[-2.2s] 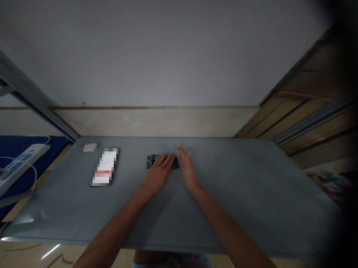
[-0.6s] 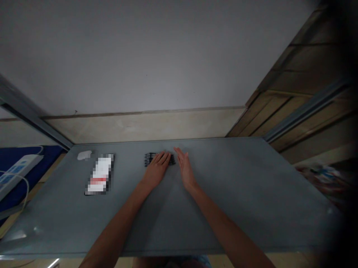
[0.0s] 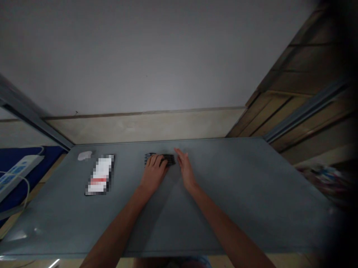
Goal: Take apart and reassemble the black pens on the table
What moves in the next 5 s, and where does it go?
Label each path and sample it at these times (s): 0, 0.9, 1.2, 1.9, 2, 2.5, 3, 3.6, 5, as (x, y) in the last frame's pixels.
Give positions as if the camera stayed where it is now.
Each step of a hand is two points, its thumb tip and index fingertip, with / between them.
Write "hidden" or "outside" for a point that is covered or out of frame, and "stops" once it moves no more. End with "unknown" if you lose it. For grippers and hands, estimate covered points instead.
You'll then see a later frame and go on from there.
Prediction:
black pen: (162, 165) (164, 163) (170, 168) (170, 169) (171, 168) (171, 169) (168, 168) stops
left hand: (167, 168)/(168, 162) (167, 167)/(167, 163) (171, 170)/(171, 167) (173, 171)/(173, 171) (173, 170)/(171, 171) (173, 171)/(170, 172) (171, 168)/(174, 175) (170, 169)/(167, 170) (170, 170)/(169, 168)
right hand: (186, 154)/(174, 148) (183, 154)/(175, 156) (171, 161)/(177, 176) (171, 163)/(178, 177) (171, 161)/(179, 175) (173, 162)/(178, 177) (171, 164)/(174, 174) (171, 165)/(171, 168) (173, 163)/(169, 160)

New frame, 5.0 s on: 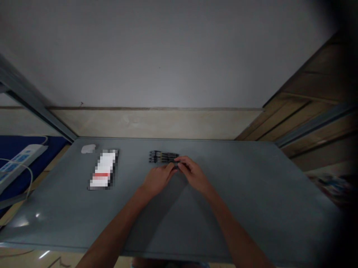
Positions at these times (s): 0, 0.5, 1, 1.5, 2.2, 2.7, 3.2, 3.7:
black pen: (173, 167) (171, 168) (163, 167) (164, 168) (172, 168) (171, 161) stops
black pen cap: (181, 165) (183, 163) (188, 157) (186, 157) stops
left hand: (176, 170)/(174, 168) (176, 169)/(172, 170) (172, 163)/(165, 172) (173, 165)/(165, 173) (174, 169)/(174, 168) (164, 157)/(164, 165) (162, 156)/(162, 166) (161, 154)/(161, 166)
right hand: (179, 163)/(175, 160) (182, 161)/(177, 159) (192, 156)/(190, 155) (189, 158)/(186, 158) (181, 160)/(185, 171) (185, 157)/(187, 170) (183, 159)/(182, 167) (182, 159)/(179, 164)

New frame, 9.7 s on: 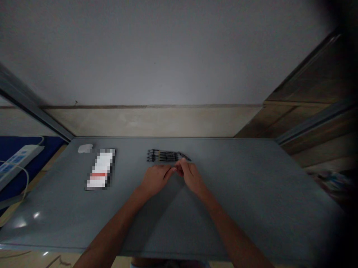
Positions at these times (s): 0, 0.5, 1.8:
black pen cap: (185, 156) (188, 156) (174, 163)
left hand: (175, 169)/(171, 174) (173, 167)/(168, 171) (170, 171)/(169, 167)
right hand: (181, 158)/(177, 173) (188, 157)/(188, 158) (172, 165)/(170, 165)

